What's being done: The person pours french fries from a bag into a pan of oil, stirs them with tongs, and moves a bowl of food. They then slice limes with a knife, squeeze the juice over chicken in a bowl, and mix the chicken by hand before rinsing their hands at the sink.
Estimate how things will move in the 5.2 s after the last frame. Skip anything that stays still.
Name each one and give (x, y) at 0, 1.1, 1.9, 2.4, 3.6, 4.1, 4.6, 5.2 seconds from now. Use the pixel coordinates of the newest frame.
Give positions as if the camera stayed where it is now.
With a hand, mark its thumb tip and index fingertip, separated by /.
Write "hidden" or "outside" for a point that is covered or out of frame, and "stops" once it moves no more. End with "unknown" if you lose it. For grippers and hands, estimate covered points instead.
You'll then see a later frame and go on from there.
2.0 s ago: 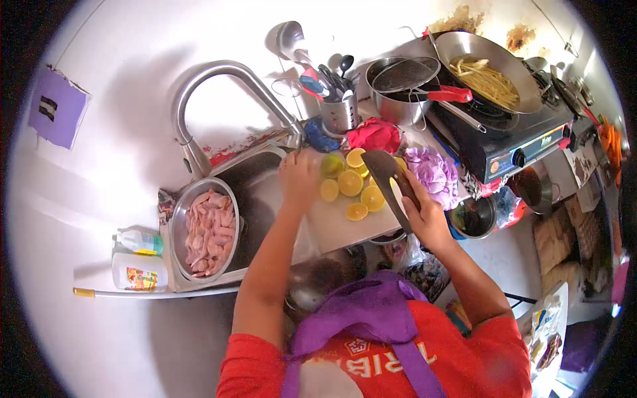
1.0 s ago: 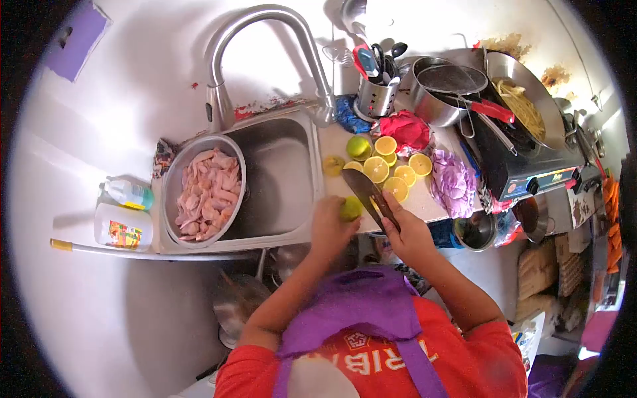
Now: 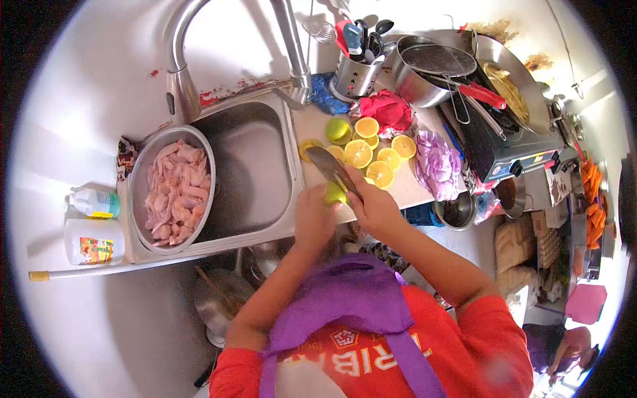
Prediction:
kitchen knife with dark handle: (337, 174) (344, 177) (339, 182) (325, 170) (414, 137) (399, 125) (401, 130) (401, 130)
green lime: (334, 193) (331, 189) (329, 194) (330, 192) (314, 175) (317, 149) (318, 159) (307, 161)
cut lime half: (379, 175) (379, 175) (379, 175) (379, 175) (379, 175) (379, 175) (376, 175) (370, 130)
left hand: (335, 205)/(325, 188) (331, 203)/(322, 189) (330, 207)/(321, 192) (326, 206)/(319, 190) (331, 180)/(306, 159) (328, 159)/(311, 135) (342, 171)/(316, 143) (345, 195)/(336, 169)
right hand: (353, 197)/(351, 165) (365, 205)/(363, 171) (350, 205)/(349, 171) (340, 194)/(334, 161) (423, 146)/(422, 122) (408, 159)/(401, 134) (387, 187)/(371, 156) (378, 132)/(364, 127)

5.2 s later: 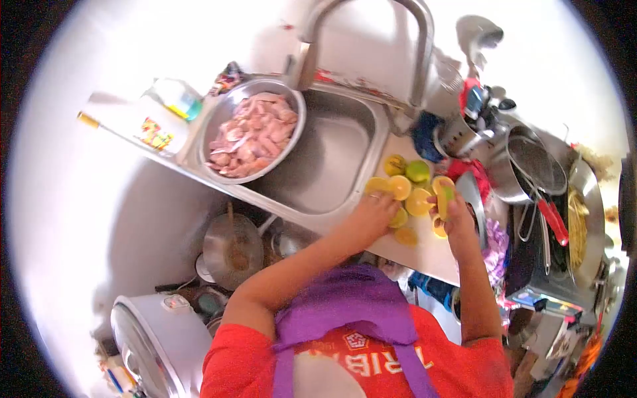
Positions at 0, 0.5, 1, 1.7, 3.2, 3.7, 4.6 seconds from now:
cut lime half: (398, 216) (341, 167) (223, 127) (244, 113) (233, 114) (239, 122) hidden
cut lime half: (444, 191) (382, 154) (248, 110) hidden (215, 103) (220, 105) (215, 110)
left hand: (389, 232)/(396, 205) (356, 185)/(339, 159) (230, 125)/(225, 122) (247, 113)/(243, 116) (238, 116)/(240, 115) (242, 122)/(247, 123) (240, 126)/(246, 134)
right hand: (449, 198)/(440, 186) (395, 142)/(382, 138) (249, 115)/(252, 114) (236, 109)/(242, 110) (237, 111)/(244, 111) (241, 118)/(249, 114) (243, 123)/(247, 124)

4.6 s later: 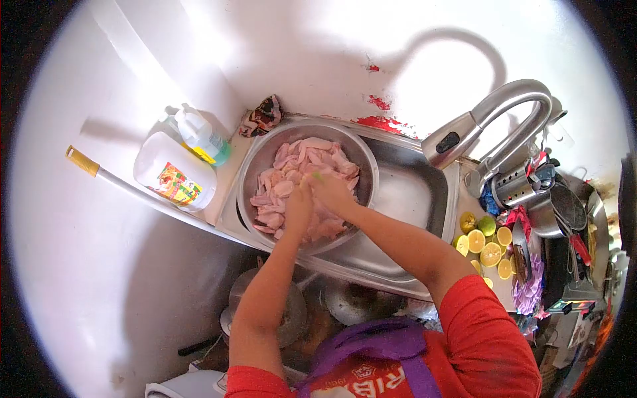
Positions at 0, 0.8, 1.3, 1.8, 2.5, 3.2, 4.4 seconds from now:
cut lime half: (318, 177) hidden hidden (491, 279) stops
curved steel faucet: (524, 90) (524, 90) (524, 90) (524, 90) (525, 90) (508, 83) (508, 83)
left hand: (307, 184)/(308, 192) (296, 182)/(288, 176) (295, 194)/(291, 177) (386, 248)/(385, 238) (427, 183)/(441, 160) (402, 193)/(404, 188) (385, 211)/(388, 210)
right hand: (311, 181)/(310, 180) (307, 182)/(309, 183) (317, 202)/(311, 187) (410, 246)/(409, 241) (471, 189)/(474, 183) (469, 161)/(467, 160) (397, 197)/(391, 201)

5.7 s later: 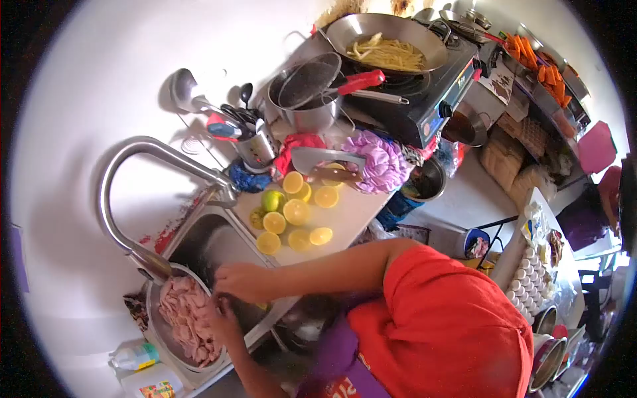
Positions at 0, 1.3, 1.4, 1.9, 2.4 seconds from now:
left hand: (231, 303)/(223, 296) (366, 328)/(370, 328) (367, 330)/(369, 328) (391, 336)/(390, 335) (415, 327)/(417, 322)
right hand: (235, 296)/(230, 292) (361, 280)/(361, 278) (360, 285)/(360, 283) (367, 303)/(364, 301) (371, 334)/(371, 333)

